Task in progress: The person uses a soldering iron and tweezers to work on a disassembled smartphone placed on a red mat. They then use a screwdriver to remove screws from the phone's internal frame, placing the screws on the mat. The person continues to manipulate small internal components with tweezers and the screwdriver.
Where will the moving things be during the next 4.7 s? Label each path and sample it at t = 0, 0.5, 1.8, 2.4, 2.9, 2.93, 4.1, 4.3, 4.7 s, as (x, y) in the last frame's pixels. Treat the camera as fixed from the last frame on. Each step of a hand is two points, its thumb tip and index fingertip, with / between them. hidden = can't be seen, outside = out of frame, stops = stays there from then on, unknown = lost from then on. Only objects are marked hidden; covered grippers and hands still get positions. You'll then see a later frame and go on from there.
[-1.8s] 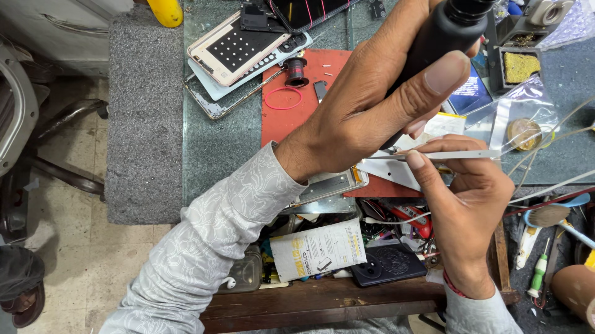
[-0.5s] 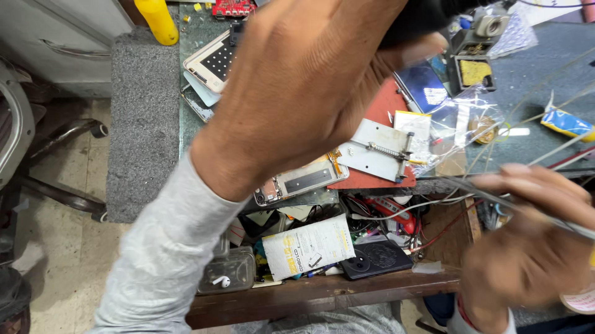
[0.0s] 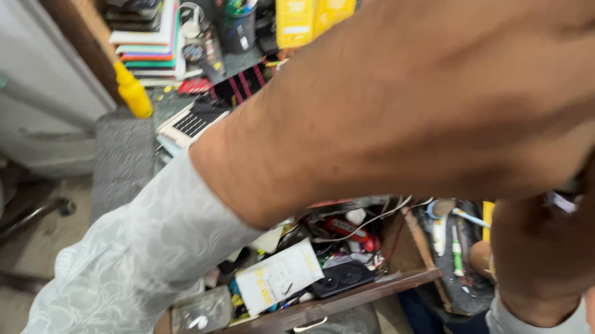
metal circuit board holder: (315, 172) (315, 172) (315, 172) (315, 172) (315, 172) (315, 172) (326, 142) stops
right hand: (529, 183)/(541, 174) outside unknown

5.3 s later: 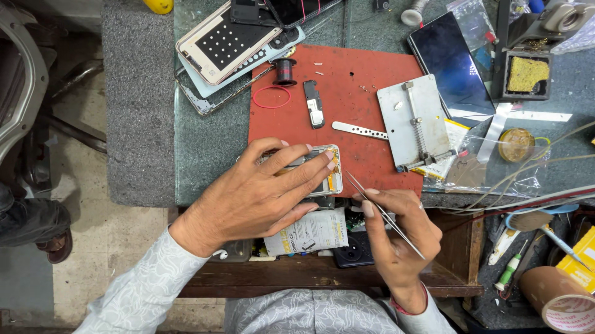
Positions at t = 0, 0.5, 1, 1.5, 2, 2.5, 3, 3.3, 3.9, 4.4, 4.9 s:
thin steel tweezers: (386, 216) (379, 226) (377, 227) (375, 226) (406, 223) (402, 219) (385, 197) (386, 197) (385, 194) hidden hidden
left hand: (307, 209)/(329, 166) (303, 206)/(321, 178) (296, 209)/(321, 182) (293, 217)/(322, 191) (299, 217)/(322, 183) (306, 207)/(325, 165) (307, 210)/(325, 167) (308, 210)/(326, 164) (309, 207)/(331, 162) (290, 201)/(289, 184) (279, 218)/(268, 196)
right hand: (369, 202)/(373, 192) (359, 208)/(361, 202) (358, 210)/(360, 204) (357, 210)/(359, 205) (379, 209)/(387, 201) (373, 202)/(379, 192) (365, 184)/(368, 178) (364, 184)/(368, 177) (368, 181)/(370, 178) (427, 169)/(427, 160) (332, 122)/(334, 90)

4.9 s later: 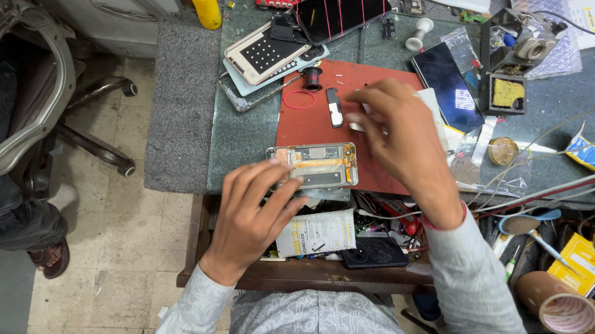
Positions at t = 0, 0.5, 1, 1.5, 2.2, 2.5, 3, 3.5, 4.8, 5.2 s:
opened smartphone frame with orange flex cable: (312, 166) (310, 163) (304, 161) stops
small black and silver speaker module: (335, 107) (341, 108) (345, 162) stops
left hand: (304, 201)/(297, 179) (299, 192)/(296, 141) (319, 193)/(321, 167) (316, 191)/(327, 173) (327, 187)/(333, 174) (335, 188)/(337, 165) (336, 191)/(337, 169) (337, 191)/(338, 170) (332, 190)/(338, 166) (332, 189)/(337, 167)
right hand: (353, 121)/(355, 94) (344, 109)/(349, 87) (348, 159)/(347, 143) (345, 161)/(342, 137) (364, 142)/(367, 121) (371, 163)/(369, 154) (425, 179)/(421, 174) (371, 203)/(381, 195) (485, 144)/(481, 135) (462, 163)/(468, 151)

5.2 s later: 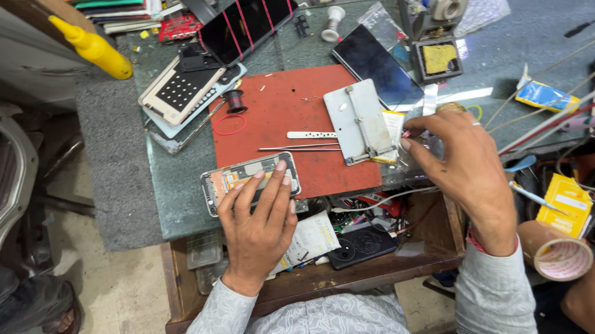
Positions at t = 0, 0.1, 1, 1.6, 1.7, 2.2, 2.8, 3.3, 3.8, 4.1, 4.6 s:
metal circuit board holder: (359, 122) (359, 122) (357, 125) (366, 136) (342, 126) stops
precision screwdriver with red cap: (406, 135) (405, 133) (405, 118) (410, 82) (407, 89) (376, 173) (366, 84) (366, 110) (330, 144) (326, 143) (324, 143)
left hand: (289, 202)/(287, 180) (289, 202)/(287, 180) (369, 183)/(371, 168) (363, 189)/(370, 165) (359, 180)/(364, 157) (325, 181)/(325, 174) (282, 202)/(271, 188) (281, 205)/(271, 185) (290, 200)/(282, 171) stops
right hand: (408, 142)/(412, 128) (406, 142)/(409, 127) (415, 130)/(423, 121) (433, 105)/(444, 101) (434, 112)/(444, 108) (398, 171)/(406, 156) (356, 92)/(383, 64) (351, 112)/(385, 85) (319, 149)/(348, 122) (316, 148)/(343, 124) (316, 148)/(339, 124)

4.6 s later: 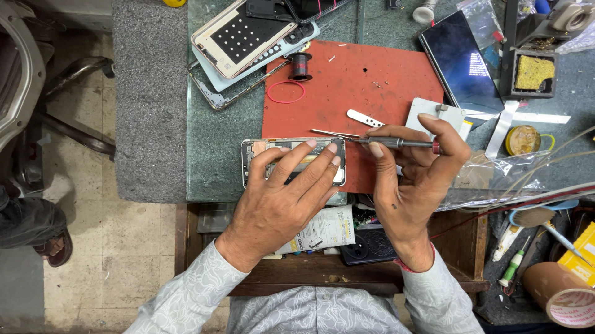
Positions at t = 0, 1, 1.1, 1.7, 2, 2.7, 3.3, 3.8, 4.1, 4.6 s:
precision screwdriver with red cap: (392, 142) (360, 141) (367, 134) (363, 141) (365, 142) (373, 127) (438, 81) (450, 82) (441, 134) (404, 153)
left hand: (333, 193)/(334, 162) (333, 192)/(333, 164) (332, 193)/(332, 164) (333, 192)/(333, 163) (334, 193)/(333, 163) (332, 192)/(332, 163) (333, 192)/(330, 164) (333, 191)/(331, 163) (333, 180)/(324, 154) (341, 175)/(336, 163)
right hand: (378, 144)/(420, 126) (356, 136)/(356, 102) (364, 137)/(358, 101) (360, 139)/(358, 107) (352, 136)/(357, 108) (368, 131)/(398, 92) (423, 83)/(466, 65) (433, 89)/(485, 66) (417, 132)/(476, 108) (391, 150)/(438, 122)

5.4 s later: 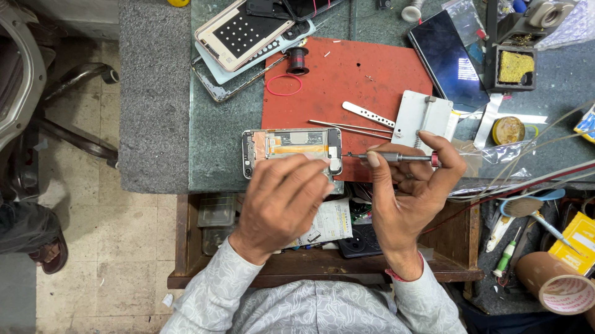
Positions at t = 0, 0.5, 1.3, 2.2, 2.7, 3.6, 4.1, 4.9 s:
precision screwdriver with red cap: (392, 157) (383, 154) (372, 160) (344, 154) (343, 154) (364, 174) (366, 192) (387, 228)
left hand: (330, 184)/(322, 174) (332, 193)/(326, 184) (331, 195)/(325, 184) (317, 183)/(309, 173) (307, 182)/(298, 180) (310, 189)/(302, 183) (316, 208)/(310, 200) (332, 236)/(329, 232)
right hand: (376, 155)/(422, 140) (365, 154)/(408, 140) (353, 156)/(389, 138) (347, 154)/(342, 125) (342, 152)/(337, 124) (361, 179)/(392, 150) (365, 197)/(394, 169) (383, 229)/(416, 212)

